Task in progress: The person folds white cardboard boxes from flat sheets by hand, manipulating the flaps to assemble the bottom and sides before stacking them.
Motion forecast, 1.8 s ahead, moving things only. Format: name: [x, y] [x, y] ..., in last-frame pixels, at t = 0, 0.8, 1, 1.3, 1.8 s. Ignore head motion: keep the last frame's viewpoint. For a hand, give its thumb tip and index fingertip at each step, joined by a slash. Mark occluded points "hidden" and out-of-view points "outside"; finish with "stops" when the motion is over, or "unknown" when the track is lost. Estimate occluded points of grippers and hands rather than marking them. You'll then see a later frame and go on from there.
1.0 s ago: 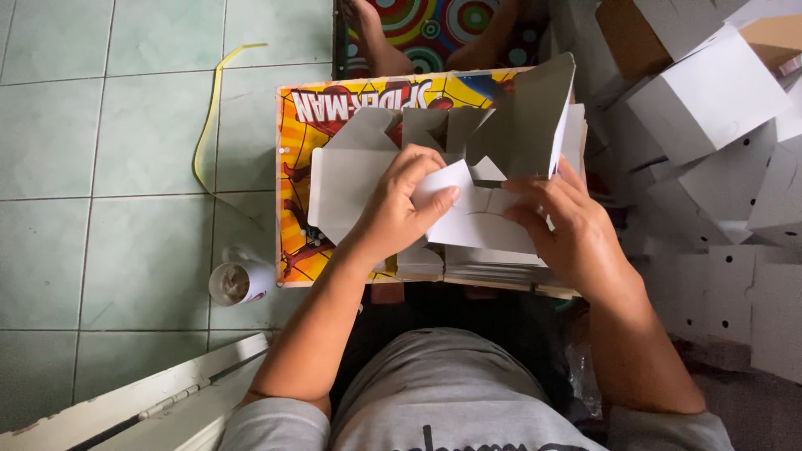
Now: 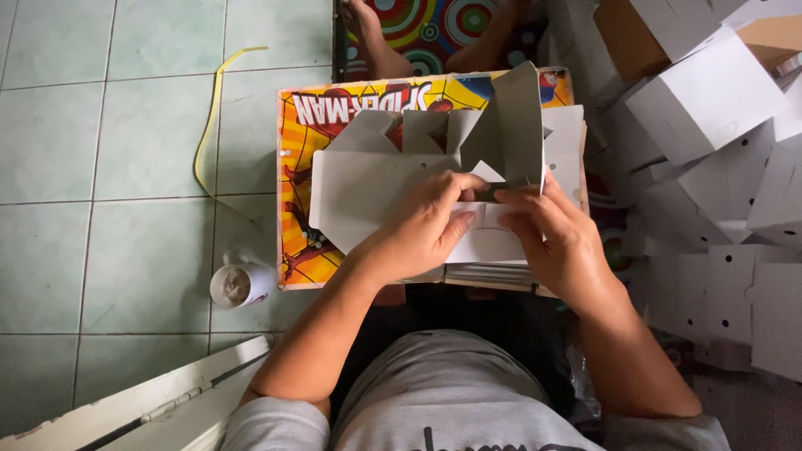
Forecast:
white cardboard box with open lid: [501, 173] [497, 158] [490, 144] [518, 163] [509, 163]
left hand: [476, 213]/[483, 189] [383, 211]/[471, 183] [385, 218]/[449, 180] [419, 222]/[482, 196] [430, 209]/[480, 192]
right hand: [501, 213]/[495, 197] [527, 270]/[509, 270] [678, 300]/[691, 299] [676, 207]/[728, 147] [548, 201]/[591, 176]

